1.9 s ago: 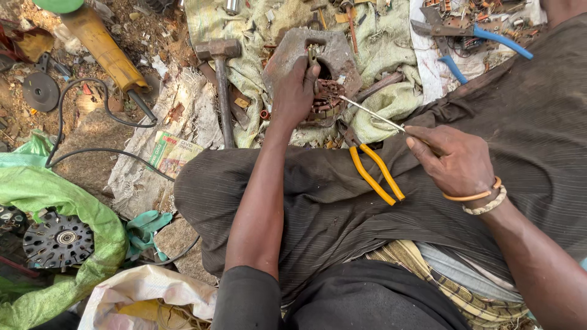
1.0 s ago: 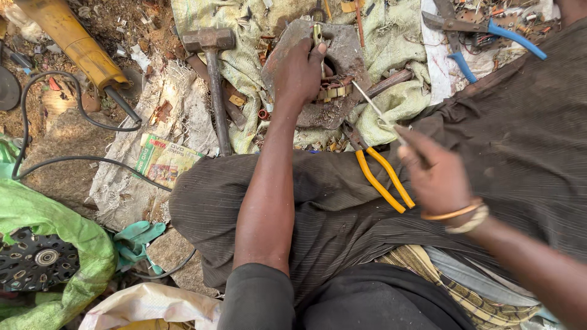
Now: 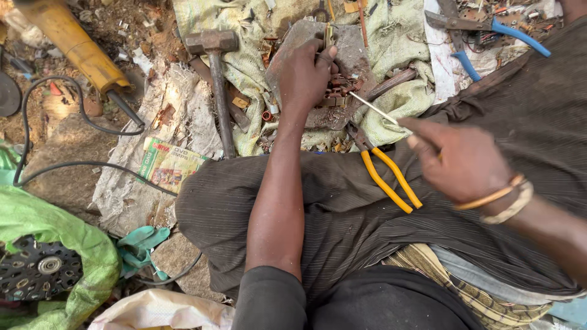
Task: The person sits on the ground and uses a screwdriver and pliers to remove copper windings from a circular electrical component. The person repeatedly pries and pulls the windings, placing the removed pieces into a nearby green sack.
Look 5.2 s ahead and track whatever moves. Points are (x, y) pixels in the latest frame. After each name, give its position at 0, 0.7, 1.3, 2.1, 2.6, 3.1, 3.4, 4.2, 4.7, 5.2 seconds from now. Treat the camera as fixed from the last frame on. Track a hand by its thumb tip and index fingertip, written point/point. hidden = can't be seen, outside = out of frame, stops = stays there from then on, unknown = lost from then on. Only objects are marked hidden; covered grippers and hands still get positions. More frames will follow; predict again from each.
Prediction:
round motor stator with copper windings: (336, 90) (342, 92) (343, 92) (341, 90) (342, 87) (348, 87) (341, 89) (343, 84) (344, 81) (345, 89)
screwdriver with amber handle: (394, 122) (405, 148) (393, 126) (408, 139) (393, 131) (404, 147) (413, 130) (401, 146) (392, 128) (405, 151)
left hand: (335, 49)/(331, 55) (340, 54)/(329, 57) (344, 48)/(332, 50) (347, 52)/(331, 57) (344, 47)/(338, 49) (347, 51)/(334, 58) (351, 54)/(335, 58) (352, 49)/(334, 52) (346, 31)/(338, 54) (343, 44)/(337, 49)
right hand: (414, 143)/(411, 124) (419, 167)/(416, 149) (410, 148)/(408, 129) (423, 161)/(418, 140) (401, 154)/(402, 133) (411, 173)/(414, 152) (435, 144)/(429, 131) (415, 165)/(412, 146) (405, 152)/(400, 132) (414, 170)/(414, 151)

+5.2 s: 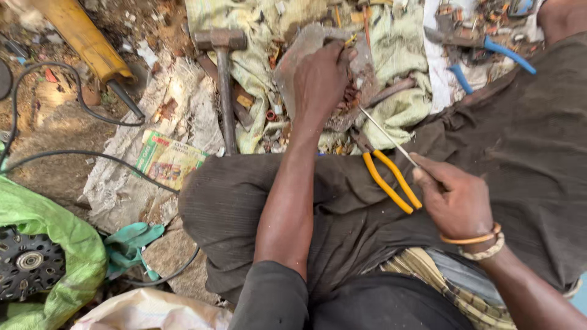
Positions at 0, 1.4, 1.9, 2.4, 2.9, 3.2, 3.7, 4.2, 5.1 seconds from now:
round motor stator with copper windings: (349, 93) (344, 92) (345, 92) (341, 78) (346, 82) (344, 85) (343, 76) (346, 87) (345, 80)
screwdriver with amber handle: (406, 154) (413, 153) (418, 107) (372, 127) (402, 139) (407, 123) (362, 130) (410, 139) (371, 121)
left hand: (349, 51)/(342, 55) (343, 51)/(330, 55) (344, 49)/(341, 52) (328, 41)/(324, 43) (347, 40)/(339, 43) (346, 41)/(343, 48) (329, 38)/(333, 42) (351, 47)/(336, 47) (339, 34)/(330, 47)
right hand: (415, 173)/(414, 155) (420, 173)/(422, 153) (440, 116)/(436, 111) (380, 161)/(384, 140) (417, 164)/(412, 145) (424, 132)/(416, 120) (370, 157)/(371, 135) (428, 162)/(421, 141) (379, 147)/(376, 118)

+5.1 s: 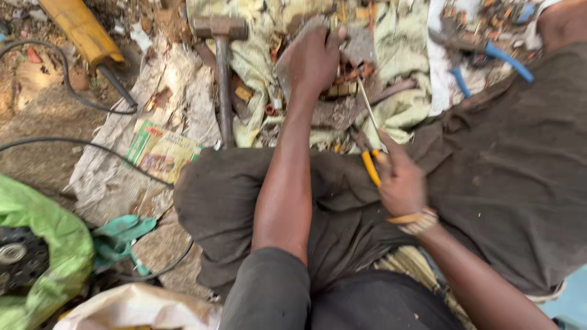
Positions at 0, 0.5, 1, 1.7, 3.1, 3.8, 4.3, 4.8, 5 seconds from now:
round motor stator with copper windings: (347, 77) (347, 92) (350, 86) (352, 89) (337, 86) (335, 91) (321, 84) (324, 82) (335, 86)
screwdriver with amber handle: (373, 121) (406, 145) (410, 138) (397, 155) (344, 151) (361, 95) (457, 93) stops
yellow-handled pliers: (371, 161) (371, 161) (371, 161) (371, 161) (371, 161) (371, 161) (361, 161) (441, 163) (416, 154)
left hand: (343, 29)/(333, 42) (361, 51)/(343, 48) (363, 37)/(347, 45) (363, 44)/(350, 47) (349, 40)/(341, 37) (341, 62)/(332, 53) (318, 72)/(308, 54) (324, 66)/(314, 61) (338, 61)/(327, 53)
right hand: (379, 147)/(379, 119) (422, 173)/(418, 150) (414, 152)/(410, 133) (407, 175)/(407, 157) (350, 170)/(342, 156) (410, 108)/(414, 114) (355, 178)/(373, 152) (426, 173)/(407, 160) (407, 156)/(391, 149)

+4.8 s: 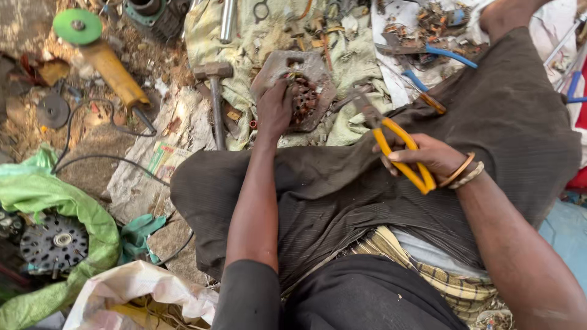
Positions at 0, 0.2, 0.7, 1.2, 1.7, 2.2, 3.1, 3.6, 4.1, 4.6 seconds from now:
round motor stator with copper windings: (298, 99) (305, 99) (310, 102) (307, 106) (308, 105) (313, 106) (306, 105) (307, 106) (312, 106) (314, 107)
yellow-handled pliers: (393, 142) (376, 141) (365, 110) (358, 112) (353, 133) (358, 139) (360, 142) (343, 175) (337, 165) (336, 169)
left hand: (293, 86)/(288, 85) (300, 79)/(295, 77) (306, 79)/(303, 83) (305, 80)/(304, 87) (301, 89)/(297, 86) (307, 95)/(303, 94) (306, 94)/(297, 89) (301, 81)/(290, 88) (310, 86)/(303, 92) (312, 86)/(305, 85)
right hand: (387, 156)/(375, 151) (373, 146)/(365, 146) (392, 134)/(370, 106) (375, 130)/(367, 105) (361, 134)/(343, 143) (352, 155)/(354, 136) (360, 164)/(365, 143) (348, 171)/(331, 169) (346, 161)/(325, 166) (343, 170)/(331, 165)

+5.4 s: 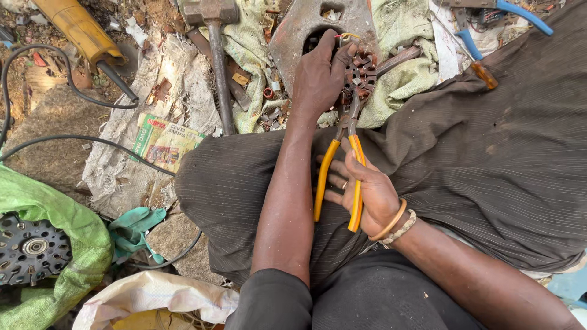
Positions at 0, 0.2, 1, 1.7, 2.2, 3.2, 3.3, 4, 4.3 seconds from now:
round motor stator with copper windings: (353, 73) (355, 73) (358, 67) (352, 70) (351, 72) (335, 47) stops
yellow-handled pliers: (341, 160) (354, 161) (393, 118) (387, 166) (384, 151) (396, 182) (387, 189) (412, 152) (544, 146)
left hand: (353, 44)/(337, 44) (354, 43)/(339, 41) (354, 43)/(343, 48) (345, 37)/(339, 42) (350, 41)/(341, 44) (356, 90)/(339, 96) (356, 104)/(344, 121) outside (233, 209)/(206, 204)
right hand: (357, 150)/(337, 139) (362, 147)/(336, 141) (407, 129)/(411, 102) (396, 160)/(363, 149) (386, 141)/(354, 148) (397, 179)/(365, 178) (390, 190)/(358, 187) (419, 129)/(397, 116) (558, 167)/(533, 139)

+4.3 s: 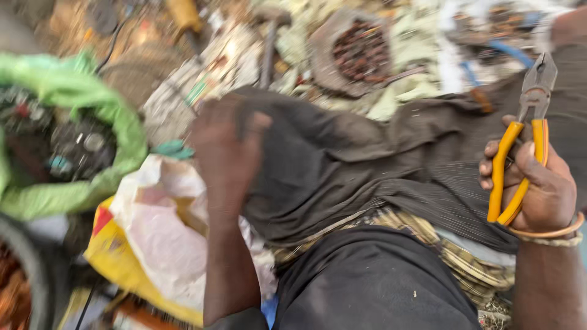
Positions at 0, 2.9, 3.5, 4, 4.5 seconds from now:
round motor stator with copper windings: (361, 52) (361, 52) (369, 49) (374, 52) (369, 55)
yellow-handled pliers: (523, 142) hidden (458, 91) (459, 74) (450, 72)
left hand: (256, 133)/(237, 121) (330, 104)/(323, 99) (362, 67)/(360, 58) (379, 68)/(379, 60) (385, 75)/(379, 65)

